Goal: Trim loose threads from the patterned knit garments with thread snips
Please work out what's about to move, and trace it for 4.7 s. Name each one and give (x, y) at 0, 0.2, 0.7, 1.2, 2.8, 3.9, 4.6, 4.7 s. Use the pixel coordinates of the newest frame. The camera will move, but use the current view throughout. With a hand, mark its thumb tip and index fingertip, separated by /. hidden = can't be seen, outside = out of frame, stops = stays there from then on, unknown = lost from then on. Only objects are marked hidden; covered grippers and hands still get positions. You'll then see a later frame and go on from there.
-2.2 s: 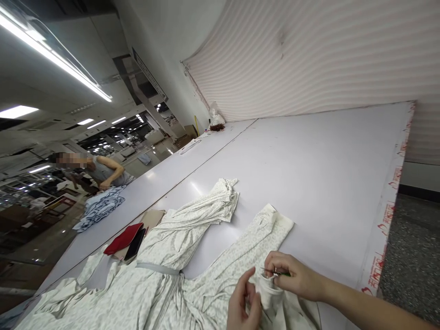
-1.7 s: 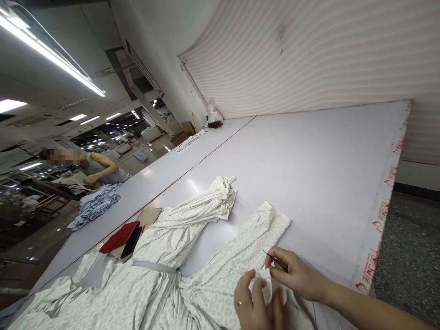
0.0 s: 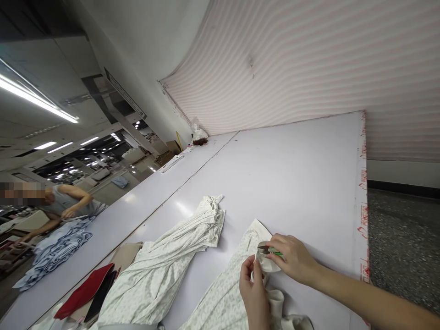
green thread snips: (270, 250) (272, 252) (280, 253) (263, 225) (279, 311) outside hidden hidden
stack of patterned knit pants: (220, 303) (220, 303) (220, 303) (220, 303) (220, 303) hidden outside outside
left hand: (255, 258)/(255, 258) (258, 262)/(257, 259) (261, 267)/(261, 264) (252, 263)/(249, 261) outside unknown
right hand: (269, 255)/(258, 250) (272, 256)/(261, 252) (276, 254)/(270, 256) (254, 229)/(257, 229) (282, 326)/(278, 324) outside (214, 328)/(217, 329) (214, 327)/(213, 328)

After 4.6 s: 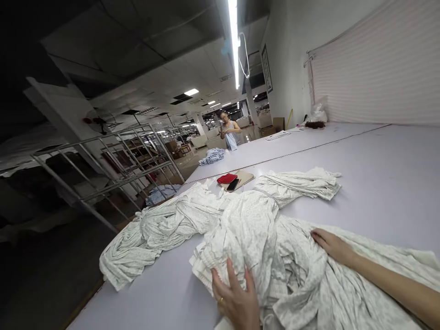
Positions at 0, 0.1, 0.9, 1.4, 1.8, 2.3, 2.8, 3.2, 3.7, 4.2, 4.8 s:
green thread snips: hidden hidden hidden (300, 254) (300, 244) (296, 242) (291, 246) (296, 246) (307, 240) (313, 254) (312, 274)
stack of patterned knit pants: (275, 261) (284, 259) (285, 234) (278, 219) stops
patterned knit pants: hidden hidden hidden (284, 258) (286, 253) (289, 253) (286, 245) (291, 244) (291, 244) (290, 258) (285, 275)
left hand: (240, 269)/(227, 262) (251, 264)/(240, 256) (267, 258)/(245, 255) (290, 276)/(286, 266) (295, 269)/(283, 255) (299, 268)/(288, 253) (308, 270)/(298, 254) (308, 268)/(302, 251) (307, 265)/(294, 249) (290, 271)/(289, 260) (279, 290)/(282, 291)
right hand: (312, 234)/(308, 237) (315, 232)/(308, 233) (319, 234)/(310, 236) (290, 256)/(287, 252) (296, 250)/(287, 244) (292, 245)/(286, 246) (297, 246)/(300, 251) (299, 246)/(303, 248) (309, 247)/(301, 240) (315, 261)/(305, 254) (306, 281)/(295, 274)

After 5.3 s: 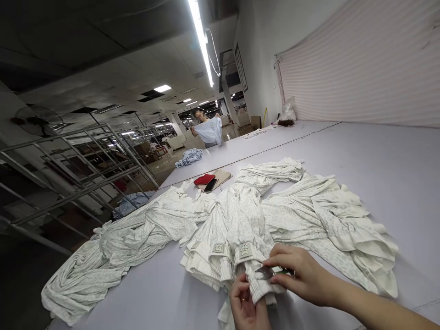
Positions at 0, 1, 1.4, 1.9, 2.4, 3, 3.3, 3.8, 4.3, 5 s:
green thread snips: (275, 272) (277, 263) (283, 274) (286, 265) (289, 270) (288, 261) (286, 268) (284, 266) (279, 252) (286, 260)
patterned knit pants: (255, 270) (258, 265) (260, 262) stops
left hand: (257, 283)/(244, 288) (259, 282)/(247, 282) (264, 278)/(252, 279) (265, 276)/(252, 275) (265, 276)/(254, 274) (265, 274)/(253, 270) (263, 275)/(254, 269) (263, 276)/(252, 271) (264, 277)/(247, 271) (257, 278)/(246, 266)
right hand: (268, 274)/(261, 270) (275, 265)/(268, 264) (280, 279)/(270, 272) (284, 268)/(276, 266) (286, 278)/(276, 270) (284, 265)/(277, 262) (283, 273)/(274, 267) (281, 270)/(273, 267) (276, 255)/(269, 252) (278, 261)/(271, 256)

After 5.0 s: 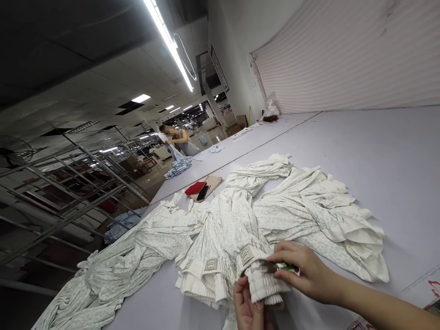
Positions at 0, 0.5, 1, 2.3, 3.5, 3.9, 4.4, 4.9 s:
green thread snips: (280, 267) (277, 271) (276, 273) (252, 265) (245, 247) (251, 246) (255, 263) (257, 260)
patterned knit pants: (258, 270) (257, 271) (261, 271) (279, 232) stops
patterned knit pants: hidden hidden hidden (243, 271) (246, 267) (245, 271) (241, 262) (243, 260)
left hand: (254, 292)/(243, 279) (255, 293)/(239, 281) (266, 289)/(247, 279) (247, 278)/(241, 279) (247, 281)/(242, 283) (237, 286)/(234, 279) (241, 279)/(231, 266) (235, 273)/(228, 267)
right hand: (272, 269)/(265, 265) (272, 278)/(264, 273) (271, 277)/(262, 274) (253, 265)/(246, 262) (245, 249)/(240, 252) (249, 252)/(244, 251) (253, 264)/(246, 262) (256, 264)/(247, 259)

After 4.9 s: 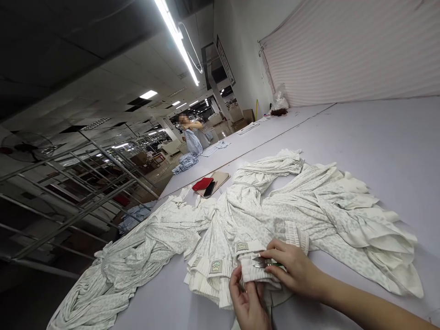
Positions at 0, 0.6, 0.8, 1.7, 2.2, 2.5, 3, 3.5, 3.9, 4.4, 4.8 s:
green thread snips: (268, 262) (270, 266) (272, 267) (274, 271) (274, 271) (274, 264) (275, 266) (273, 269) (276, 264) (273, 263) (273, 285)
left hand: (245, 274)/(237, 266) (250, 274)/(241, 271) (251, 275)/(243, 272) (256, 277)/(243, 268) (260, 278)/(249, 265) (261, 277)/(248, 261) (260, 278)/(250, 259) (258, 277)/(253, 256) (259, 274)/(252, 255) (245, 282)/(246, 284) unknown
right hand: (267, 266)/(258, 260) (271, 271)/(260, 265) (272, 271)/(261, 265) (273, 273)/(263, 268) (272, 272)/(263, 269) (273, 267)/(264, 262) (276, 269)/(265, 264) (274, 274)/(264, 268) (271, 274)/(263, 263) (262, 269)/(271, 274) (263, 290)/(268, 296)

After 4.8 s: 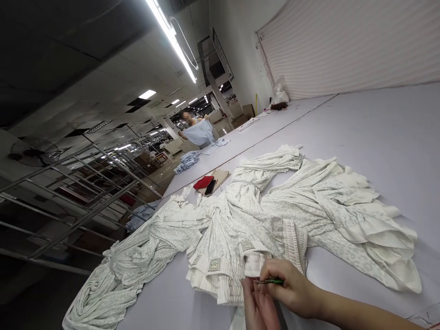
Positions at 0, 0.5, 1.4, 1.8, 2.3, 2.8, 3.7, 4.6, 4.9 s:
green thread snips: (269, 281) (279, 262) (269, 263) (268, 260) (267, 262) (268, 266) (264, 248) (235, 264) (236, 262)
patterned knit pants: (252, 260) (252, 256) (255, 254) (254, 254) (255, 254) (256, 252) (259, 260) (274, 256) (274, 256)
patterned knit pants: hidden hidden (223, 274) (223, 274) (223, 274) (223, 274) (223, 274) (233, 282) hidden
right hand: (260, 287)/(265, 293) (280, 269)/(269, 259) (277, 263)/(266, 259) (274, 262)/(264, 258) (273, 260)/(264, 260) (270, 264)/(260, 260) (261, 251)/(257, 253) (235, 267)/(228, 267) (238, 263)/(234, 263)

